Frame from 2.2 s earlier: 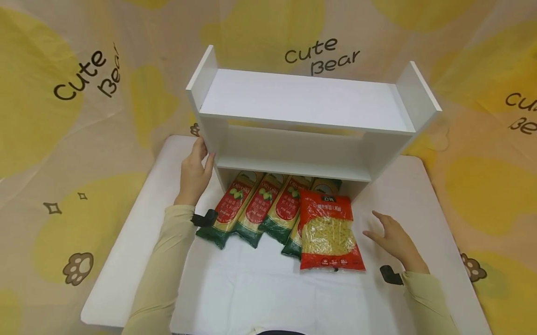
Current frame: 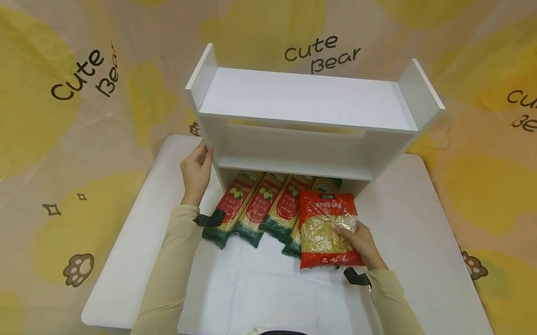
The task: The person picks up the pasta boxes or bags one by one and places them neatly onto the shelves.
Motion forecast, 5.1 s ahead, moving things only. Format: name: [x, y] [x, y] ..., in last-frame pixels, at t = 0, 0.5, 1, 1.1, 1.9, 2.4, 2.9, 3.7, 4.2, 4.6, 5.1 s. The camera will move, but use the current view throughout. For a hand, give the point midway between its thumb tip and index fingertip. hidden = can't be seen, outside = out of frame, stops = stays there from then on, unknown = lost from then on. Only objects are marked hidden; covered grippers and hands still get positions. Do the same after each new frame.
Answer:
red bag of fusilli pasta: [329, 231] [328, 228] [326, 229] [326, 229] [324, 228] [324, 220] [323, 210] [326, 180] [308, 125] [290, 100] [267, 89]
right hand: [337, 226] [336, 223] [333, 221] [333, 221] [331, 222] [333, 213] [333, 205] [344, 167] [324, 103] [303, 76] [281, 63]

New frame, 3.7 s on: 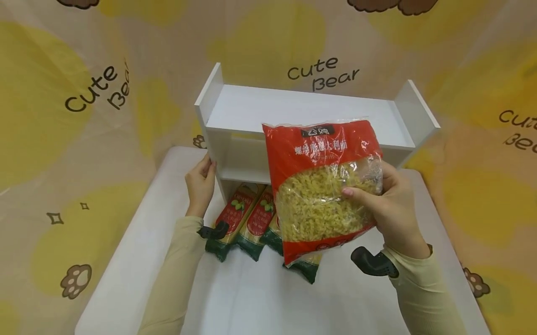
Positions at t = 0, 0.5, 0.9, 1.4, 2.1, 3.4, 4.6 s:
red bag of fusilli pasta: [326, 189] [308, 138] [291, 114] [270, 104] [250, 101] stops
right hand: [342, 177] [323, 117] [304, 92] [283, 80] [266, 83] [281, 96] [323, 119]

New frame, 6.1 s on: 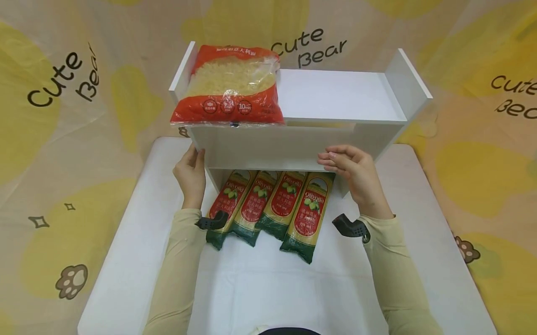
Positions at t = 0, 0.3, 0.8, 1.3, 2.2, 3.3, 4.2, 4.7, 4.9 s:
right hand: [325, 152] [327, 160] [329, 177] [333, 197] [329, 219] [318, 218] [312, 216] [307, 215] [307, 215]

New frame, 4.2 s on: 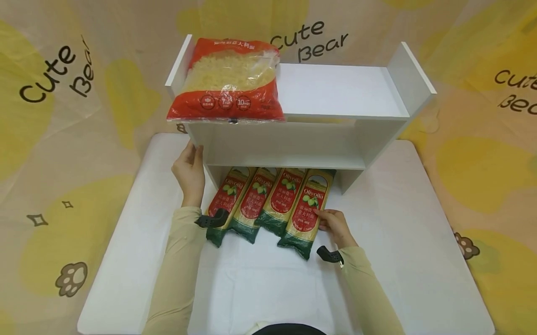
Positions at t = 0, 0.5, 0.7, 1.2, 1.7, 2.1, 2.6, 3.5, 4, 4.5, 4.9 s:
green and yellow spaghetti pack: [306, 213] [306, 213] [306, 213] [306, 216] [304, 224] [304, 227] [306, 232] [306, 246] [309, 247] [322, 236] [334, 223]
right hand: [312, 213] [306, 212] [307, 213] [307, 217] [304, 224] [305, 226] [308, 229] [308, 240] [311, 244] [322, 234] [332, 221]

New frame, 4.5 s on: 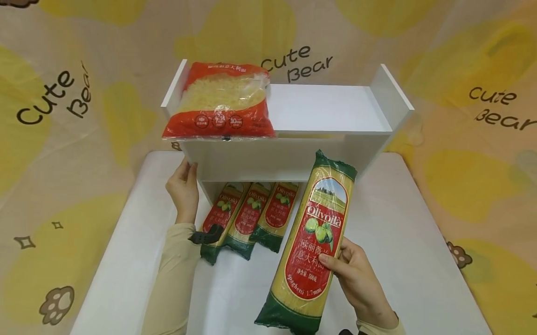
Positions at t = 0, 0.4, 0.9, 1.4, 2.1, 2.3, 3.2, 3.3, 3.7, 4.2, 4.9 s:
green and yellow spaghetti pack: [312, 245] [322, 230] [318, 200] [311, 184] [307, 163] [307, 162] [299, 136] [299, 136] [299, 137] [296, 129] [298, 127]
right hand: [315, 245] [323, 231] [321, 200] [316, 180] [311, 158] [311, 155] [308, 128] [311, 130] [311, 155] [306, 146] [321, 162]

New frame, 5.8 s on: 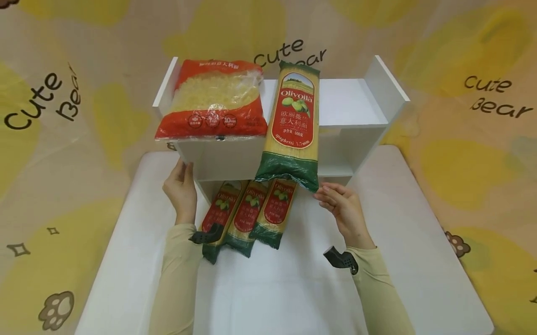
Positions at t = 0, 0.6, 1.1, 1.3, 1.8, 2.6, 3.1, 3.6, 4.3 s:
right hand: [319, 187] [311, 197] [300, 208] [295, 212] [289, 213] [284, 212] [282, 212] stops

